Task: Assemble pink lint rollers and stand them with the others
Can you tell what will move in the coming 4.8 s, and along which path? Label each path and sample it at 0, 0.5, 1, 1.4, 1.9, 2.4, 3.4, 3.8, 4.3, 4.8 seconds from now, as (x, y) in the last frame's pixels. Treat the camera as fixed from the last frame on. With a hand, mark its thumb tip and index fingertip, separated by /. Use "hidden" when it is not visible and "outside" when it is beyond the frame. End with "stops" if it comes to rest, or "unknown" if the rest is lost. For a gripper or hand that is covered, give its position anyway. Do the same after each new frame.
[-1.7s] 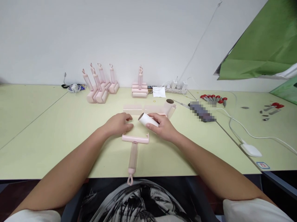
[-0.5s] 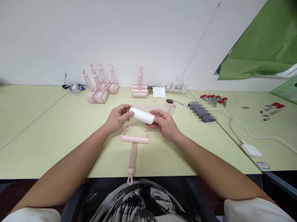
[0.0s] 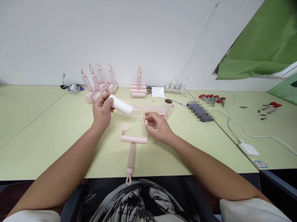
white lint paper roll: (121, 105) (112, 104) (115, 105) stops
pink roller head frame: (134, 139) (134, 139) (133, 141) (132, 143) (132, 136) (142, 117) (146, 130) (146, 128) (137, 116) (130, 116)
clear pink handle tube: (132, 157) (132, 157) (128, 159) (125, 162) (125, 153) (137, 126) (138, 130) (139, 128) (111, 103) (118, 108)
pink heart-loop handle cap: (129, 176) (129, 176) (122, 179) (117, 182) (118, 173) hidden hidden hidden hidden hidden
round pink end cap: (147, 122) (142, 129) (135, 125) stops
left hand: (112, 99)/(112, 96) (114, 101)/(110, 97) (117, 104)/(114, 100) (117, 106)/(113, 96) (114, 102)/(111, 96) (142, 129)/(144, 126) (146, 133)/(140, 134) (146, 132)/(135, 132) (120, 100)/(113, 110) (125, 111)/(118, 114)
right hand: (147, 126)/(145, 121) (142, 130)/(142, 130) (140, 138)/(140, 136) (136, 137)/(135, 134) (135, 140)/(140, 141) (143, 127)/(147, 126) (145, 128)/(139, 127) (145, 126)/(140, 126) (140, 117)/(141, 117) (133, 116)/(132, 117)

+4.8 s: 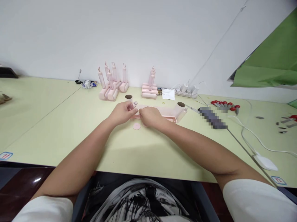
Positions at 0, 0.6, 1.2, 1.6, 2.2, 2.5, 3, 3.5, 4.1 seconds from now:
clear pink handle tube: (132, 106) (133, 119) (134, 116) (134, 116) (151, 126) (157, 118) (166, 129) (171, 136) (166, 129)
pink heart-loop handle cap: hidden hidden hidden hidden hidden (144, 120) (147, 126) (150, 133) (136, 114)
round pink end cap: (137, 126) (137, 126) (138, 121) (138, 120) hidden hidden hidden (138, 119) (138, 119)
left hand: (137, 110)/(130, 112) (136, 127)/(131, 123) (138, 122)/(131, 121) (138, 119)/(131, 120) (150, 131)/(147, 125) (153, 124)/(147, 120) (159, 136)/(154, 133) (160, 141)/(156, 142) (141, 113)/(139, 114)
right hand: (143, 116)/(142, 116) (147, 130)/(148, 131) (145, 133)/(145, 132) (145, 134)/(144, 131) (148, 128)/(149, 122) (162, 117)/(163, 117) (158, 128)/(155, 127) (160, 138)/(155, 137) (157, 131)/(163, 127)

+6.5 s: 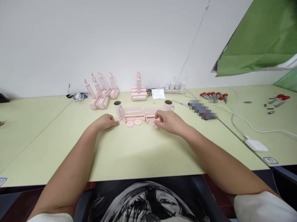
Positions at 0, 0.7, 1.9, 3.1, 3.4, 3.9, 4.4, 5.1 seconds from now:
pink heart-loop handle cap: (158, 123) (171, 120) stops
pink lint roller frame with handle: (100, 95) (100, 95) (100, 95) (101, 96) (94, 82) (139, 116) (109, 102) (119, 109)
white lint paper roll: (106, 102) (106, 102) (106, 102) (106, 103) (105, 87) (151, 121) (121, 104) (131, 111)
translucent roller cover: (106, 103) (106, 103) (106, 103) (106, 104) (107, 88) (154, 122) (148, 131) (147, 127)
left hand: (119, 125)/(111, 123) (120, 122)/(111, 123) (107, 106)/(105, 109) (105, 99)/(100, 98) (97, 84)/(94, 85) (142, 118)/(140, 119) (110, 100)/(111, 101) (121, 107)/(121, 107)
right hand: (156, 124)/(156, 123) (175, 121)/(178, 120) (156, 134)/(164, 136) (152, 143)/(155, 142) (149, 140)/(152, 140) (150, 127)/(147, 123) (153, 137)/(147, 122) (150, 132)/(146, 122)

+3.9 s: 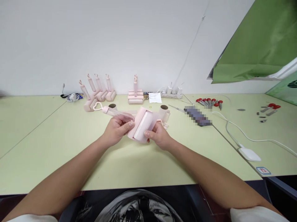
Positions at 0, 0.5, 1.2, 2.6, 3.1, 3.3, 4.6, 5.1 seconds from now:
pink lint roller frame with handle: (132, 121) (100, 105) (111, 112) (113, 113) (113, 112) (115, 113) (136, 150) (140, 155)
white lint paper roll: (145, 126) (115, 107) (126, 114) (126, 116) (126, 116) (128, 117) (143, 137) (143, 140)
translucent roller cover: (148, 127) (143, 135) (141, 131) stops
left hand: (136, 123)/(134, 124) (103, 102)/(105, 104) (114, 110)/(115, 110) (116, 111)/(116, 111) (115, 111)/(116, 111) (118, 112)/(118, 112) (137, 138)/(132, 131) (139, 144)/(132, 137)
right hand: (143, 133)/(141, 127) (147, 142)/(142, 126) (144, 136)/(141, 126) (160, 131)/(161, 133) (158, 130)/(160, 132) (152, 126)/(153, 129) (138, 144)/(134, 137) (138, 149)/(133, 130)

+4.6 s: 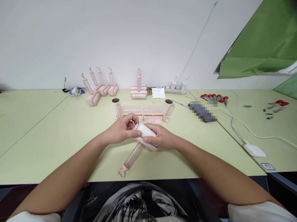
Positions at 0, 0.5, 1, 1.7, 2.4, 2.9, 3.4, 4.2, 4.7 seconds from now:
pink lint roller frame with handle: (141, 145) (144, 150) (144, 150) (142, 151) (119, 145) (111, 137) (110, 143) stops
white lint paper roll: (147, 133) (147, 136) (146, 136) (157, 122) (155, 121) (152, 126) (155, 124) (151, 125) (175, 105)
translucent roller cover: (149, 123) (149, 123) (149, 123) (149, 123) (149, 123) (149, 123) (142, 124) (140, 124) (144, 124)
round pink end cap: (139, 126) (139, 131) (144, 123) (152, 113) (149, 115) (144, 122) (148, 122) (144, 122) (171, 100)
left hand: (142, 133)/(136, 126) (143, 139)/(136, 132) (143, 139)/(137, 132) (138, 141)/(134, 135) (112, 137)/(116, 134) (115, 125)/(113, 126) (136, 125)/(135, 120) (139, 127)/(141, 121) (128, 123)/(124, 126)
right hand: (142, 139)/(138, 132) (142, 144)/(137, 125) (142, 144)/(132, 126) (152, 121)/(151, 107) (151, 125)/(149, 109) (148, 131)/(143, 115) (152, 132)/(146, 119) (150, 132)/(149, 126) (168, 111)/(170, 108)

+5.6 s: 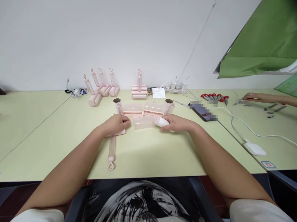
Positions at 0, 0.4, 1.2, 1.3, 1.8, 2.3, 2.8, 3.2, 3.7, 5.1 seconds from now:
white lint paper roll: (163, 123) (164, 120) (161, 120) (161, 120) (151, 133) (151, 133) (150, 132) (148, 130) (149, 125) (129, 117)
round pink end cap: (158, 120) (159, 116) (155, 115) (155, 116) (143, 132) (143, 133) (141, 132) (136, 128) (144, 135) (145, 136)
left hand: (132, 123)/(130, 127) (131, 123)/(127, 127) (139, 127)/(139, 116) (138, 125)/(139, 118) (145, 137)/(150, 129) (142, 136)/(147, 130) (139, 135)/(146, 131) (135, 132)/(143, 127) (140, 129)/(144, 118) (131, 116)/(126, 113)
right hand: (162, 130)/(162, 127) (162, 127)/(161, 124) (157, 126)/(153, 121) (156, 127)/(152, 121) (150, 142)/(144, 133) (150, 143)/(145, 135) (149, 141)/(143, 134) (147, 138)/(144, 131) (144, 134)/(142, 124) (145, 139)/(143, 139)

